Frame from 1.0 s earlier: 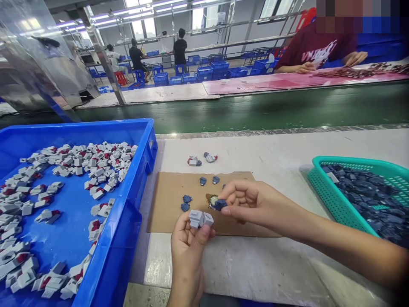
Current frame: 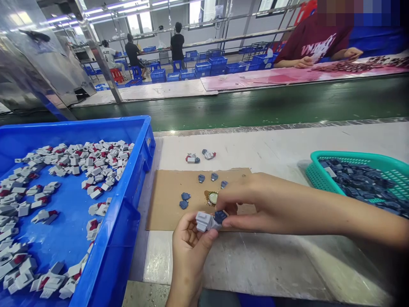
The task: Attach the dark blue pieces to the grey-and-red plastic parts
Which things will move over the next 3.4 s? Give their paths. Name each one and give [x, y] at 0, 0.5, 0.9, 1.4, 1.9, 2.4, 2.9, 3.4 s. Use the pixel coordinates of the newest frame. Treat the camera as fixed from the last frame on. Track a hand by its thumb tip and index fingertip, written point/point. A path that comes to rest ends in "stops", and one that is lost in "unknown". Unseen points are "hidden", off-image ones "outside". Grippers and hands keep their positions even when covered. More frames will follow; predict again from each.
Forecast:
grey-and-red plastic part: [207, 223] [196, 221] [189, 219] [196, 219] [209, 228] [247, 253] [246, 258] [246, 230]
dark blue plastic piece: [220, 217] [203, 212] [196, 212] [202, 211] [213, 221] [249, 236] [249, 242] [258, 226]
left hand: [217, 225]/[205, 213] [203, 221]/[200, 211] [193, 217]/[192, 203] [196, 216]/[206, 214] [206, 223]/[219, 227] outside/[254, 194] [270, 247]/[235, 214] [294, 288]/[223, 189]
right hand: [226, 221]/[225, 219] [203, 234]/[191, 199] [189, 225]/[188, 202] [198, 243]/[190, 206] [205, 258]/[202, 209] outside/[233, 233] outside/[230, 236] [257, 274]/[239, 219]

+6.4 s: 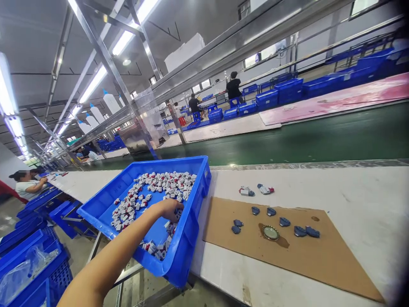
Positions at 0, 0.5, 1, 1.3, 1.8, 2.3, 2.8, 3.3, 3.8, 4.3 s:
grey-and-red plastic part: hidden hidden [178, 205] [158, 182] [243, 231] [246, 239] [248, 240] [256, 247] [246, 240] [263, 253]
dark blue plastic piece: hidden hidden [296, 233] [277, 228] [268, 230] [258, 231] [262, 236] [267, 241] [248, 233] [257, 240]
left hand: [185, 211]/[184, 209] [184, 217]/[184, 213] [188, 214]/[186, 209] [163, 190]/[160, 188] [249, 236]/[241, 229] [255, 241]/[247, 234] [258, 244]/[248, 236] [266, 251]/[257, 243] [252, 241]/[254, 234] [253, 237]/[270, 246]

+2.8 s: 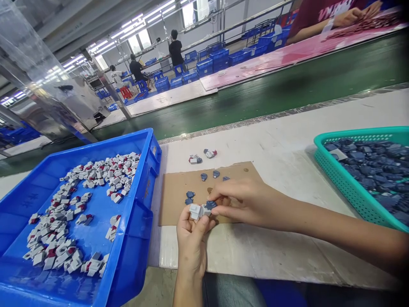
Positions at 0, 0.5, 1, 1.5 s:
grey-and-red plastic part: [199, 211] [207, 216] [197, 213] [213, 220]
dark blue plastic piece: [211, 206] [216, 209] [198, 203] [207, 209]
left hand: [208, 213]/[199, 205] [215, 218]/[207, 211] [202, 212]/[204, 203] [203, 207]/[218, 210]
right hand: [216, 209]/[215, 205] [224, 212]/[229, 215] [206, 226]/[193, 197] [211, 239]/[196, 206]

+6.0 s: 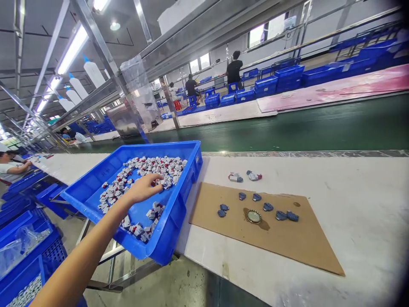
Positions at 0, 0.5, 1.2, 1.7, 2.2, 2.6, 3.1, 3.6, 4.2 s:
grey-and-red plastic part: [158, 182] [235, 245] [233, 231] [229, 225] [223, 221] [223, 220] [224, 222] [226, 224] [228, 227]
dark blue plastic piece: hidden outside [345, 254] [272, 215] [257, 216] [257, 213] [253, 212] [253, 217] [238, 219]
left hand: [163, 185]/[164, 183] [239, 251]/[244, 239] [243, 242]/[234, 228] [240, 231]/[233, 220] [224, 226]/[222, 215] [224, 224]/[222, 214] [225, 223]/[224, 215] [227, 225]/[223, 216] [232, 228]/[228, 218]

